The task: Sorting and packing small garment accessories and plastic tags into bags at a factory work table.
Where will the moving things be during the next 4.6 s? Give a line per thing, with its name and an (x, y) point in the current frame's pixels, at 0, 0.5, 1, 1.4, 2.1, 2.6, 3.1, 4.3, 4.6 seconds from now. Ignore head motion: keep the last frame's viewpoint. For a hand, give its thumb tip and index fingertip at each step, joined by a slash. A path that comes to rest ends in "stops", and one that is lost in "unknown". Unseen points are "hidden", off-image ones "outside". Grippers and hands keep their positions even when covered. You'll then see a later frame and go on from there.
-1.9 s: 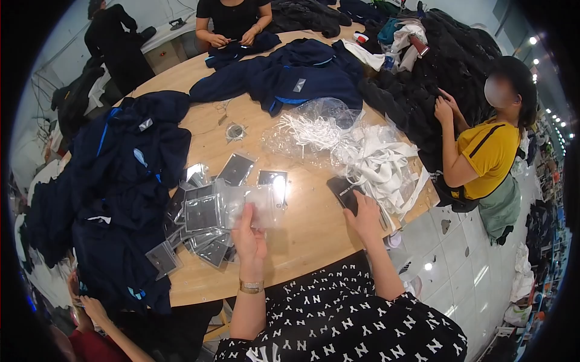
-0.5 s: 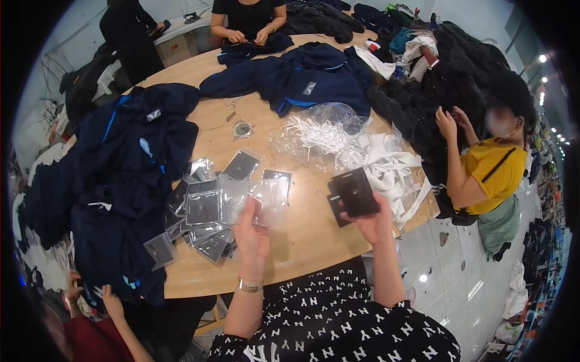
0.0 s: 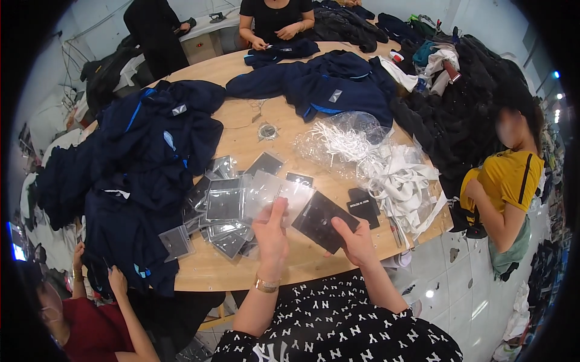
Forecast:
black card tag: (324, 222) (322, 226) (312, 225) (310, 227) (319, 205) (317, 211) (298, 230) (323, 228) (325, 212)
small clear zip bag: (279, 199) (276, 196) (279, 179) (275, 180) (297, 155) (294, 166) (275, 177) (323, 178) (317, 187)
left hand: (278, 202)/(280, 201) (294, 202)/(298, 198) (301, 193)/(306, 189) (304, 194)/(305, 195) (288, 186)/(306, 178) (310, 210)/(304, 194) (276, 213)/(303, 205) (313, 231)/(310, 218) (319, 238)/(317, 222)
right hand: (338, 218)/(328, 219) (330, 223)/(322, 225) (321, 225)/(312, 226) (317, 225)/(308, 227) (328, 203)/(322, 193) (329, 210)/(333, 181) (310, 269)/(316, 207) (317, 266)/(340, 216) (322, 254)/(343, 215)

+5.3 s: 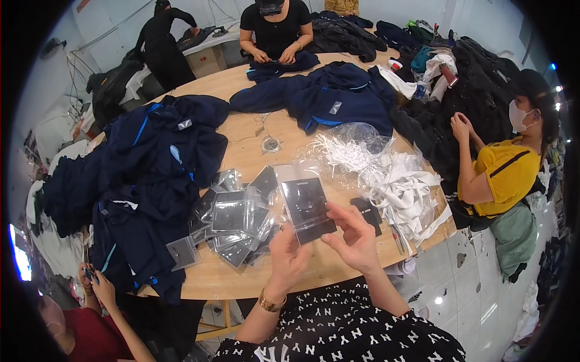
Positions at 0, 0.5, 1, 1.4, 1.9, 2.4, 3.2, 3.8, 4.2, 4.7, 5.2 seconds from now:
black card tag: (307, 209) (294, 208) (287, 207) (279, 213) (277, 188) (275, 189) (243, 217) (248, 200) (298, 201) (301, 207) (301, 207)
small clear zip bag: (304, 199) (292, 206) (287, 207) (280, 214) (278, 190) (277, 191) (246, 216) (249, 200) (300, 201) (303, 207) (303, 207)
pile of bagged black tags: (233, 217) (233, 217) (233, 217) (233, 217) (233, 217) (233, 217) (233, 217) (255, 218) (294, 223) stops
black tag in clear bag: (182, 252) (182, 252) (182, 252) (182, 252) (182, 252) (182, 252) (182, 252) (195, 249) (232, 244) (240, 254) (226, 250)
left hand: (308, 240)/(310, 222) (304, 240)/(307, 225) (290, 233)/(294, 233) (294, 231)/(297, 237) (286, 222)/(289, 220) (284, 221)/(286, 221) (191, 221)/(185, 224) (222, 230)/(208, 230) (261, 238)/(241, 226) (244, 253)/(226, 242) (227, 241)/(218, 249)
right hand: (324, 238)/(327, 208) (314, 232)/(313, 210) (302, 231)/(300, 213) (300, 218)/(302, 202) (304, 202)/(303, 205) (294, 208)/(294, 210) (264, 217)/(272, 209) (244, 240)/(233, 214) (288, 241)/(279, 213) (344, 153)/(348, 154) (365, 141)/(364, 142)

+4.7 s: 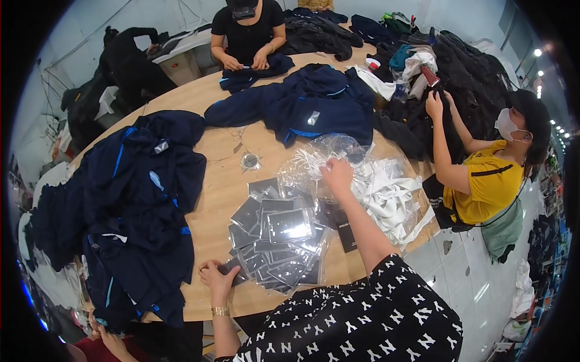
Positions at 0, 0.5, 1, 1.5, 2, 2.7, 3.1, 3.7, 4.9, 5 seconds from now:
black tag in clear bag: (233, 272) (220, 274) (280, 256) (277, 257) (280, 265) stops
bundle of white tag strings: (322, 165) (326, 169) (334, 169) (328, 172) (343, 164) (351, 162) (346, 159) (346, 163) (336, 177) (337, 177)
large crumpled clear plastic bag: (322, 164) (321, 170) (322, 171) (320, 172) (336, 169) (346, 177) (341, 173) (342, 168) (302, 155) (297, 150)
small white paper wrapper: hidden hidden hidden hidden (360, 129) (348, 134) (342, 125) (340, 124) (336, 155) (335, 155)
left hand: (237, 270)/(217, 262) (220, 264)/(212, 272) (277, 252)/(265, 246) (277, 254)/(265, 242) (325, 166)/(316, 150) (344, 145)/(337, 140) (338, 144)/(331, 130) (336, 152)/(336, 128) (327, 162)/(328, 153) (329, 163)/(328, 156)
right hand: (325, 164)/(329, 165) (346, 153)/(345, 154) (369, 127)/(364, 128) (338, 172)/(347, 160) (352, 137)/(344, 142) (340, 155)/(347, 127) (351, 143)/(351, 135) (349, 143)/(347, 133) (348, 150)/(347, 144) (348, 149)/(349, 143)

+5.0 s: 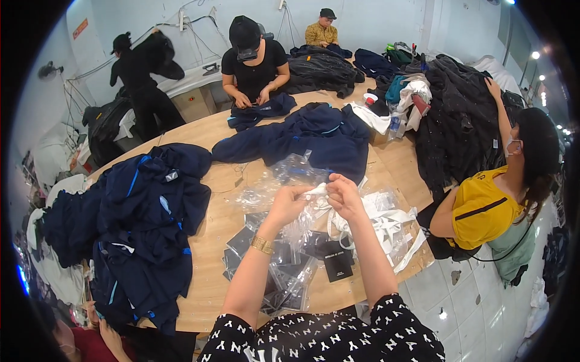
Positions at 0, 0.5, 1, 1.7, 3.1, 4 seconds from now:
bundle of white tag strings: (315, 210) (295, 219) (280, 229) (257, 254) (275, 207) (342, 219)
large crumpled clear plastic bag: (285, 186) (239, 190) (239, 190) (239, 190) (261, 200) (335, 206)
small white paper wrapper: (317, 190) (288, 193) (270, 214) (237, 225) (250, 207) (288, 202)
left hand: (311, 197)/(311, 191) (282, 194)/(284, 198) (272, 213)/(276, 210) (226, 229)/(249, 225) (255, 211)/(254, 205) (285, 199)/(286, 197)
right hand: (329, 184)/(330, 178) (298, 189)/(306, 183) (281, 205)/(291, 200) (282, 202)/(282, 199) (290, 206)/(302, 199) (381, 216)/(386, 213)

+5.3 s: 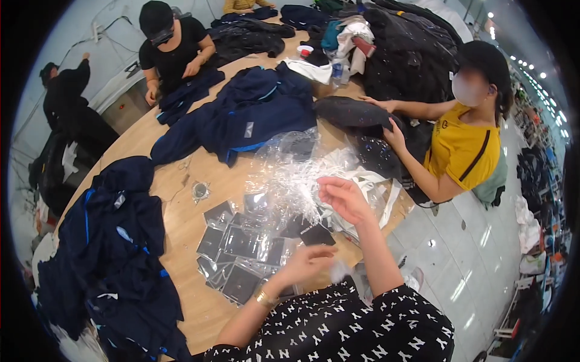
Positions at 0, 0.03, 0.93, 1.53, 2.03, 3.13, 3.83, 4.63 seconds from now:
black tag in clear bag: (240, 283) (240, 283) (240, 283) (240, 283) (240, 283) (240, 283) (247, 283) (246, 294)
small white paper wrapper: (338, 271) (344, 281) hidden hidden hidden hidden hidden hidden
single white tag string: hidden hidden hidden hidden (308, 195) (254, 244) (270, 243) (249, 263)
left hand: (323, 249)/(325, 241) (331, 259)/(333, 248) (286, 210)/(297, 210) (172, 349)/outside (172, 272)/(203, 278) (248, 254)/(247, 247) (256, 267)/(236, 255) (237, 274)/(230, 260)
right hand: (331, 185)/(323, 179) (330, 190)/(322, 183) (350, 216)/(349, 209) (337, 228)/(342, 226) (308, 192)/(316, 191) (264, 240)/(259, 241) (270, 241)/(270, 240) (251, 262)/(250, 264)

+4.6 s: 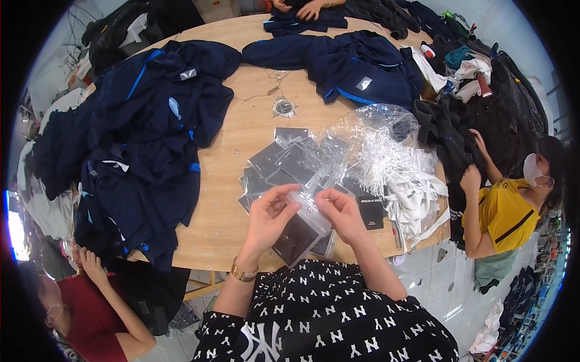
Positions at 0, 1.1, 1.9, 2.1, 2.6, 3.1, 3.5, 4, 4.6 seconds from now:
single white tag string: (314, 201) (305, 202) (290, 206) (297, 210) (305, 202) (309, 203) (309, 201) (299, 210) (302, 209)
left hand: (299, 206)/(298, 188) (299, 207)/(297, 201) (281, 206)/(278, 204) (292, 207)/(288, 209) (277, 201)/(277, 201) (283, 206)/(281, 205) (285, 205)/(274, 198) (299, 216)/(284, 204) (299, 214)/(280, 209)
right hand: (318, 201)/(313, 203) (309, 200)/(307, 201) (298, 211)/(296, 212) (296, 213)/(294, 213) (322, 207)/(309, 190) (326, 205)/(311, 194) (325, 197)/(314, 191) (310, 212)/(303, 206) (310, 209)/(304, 207)

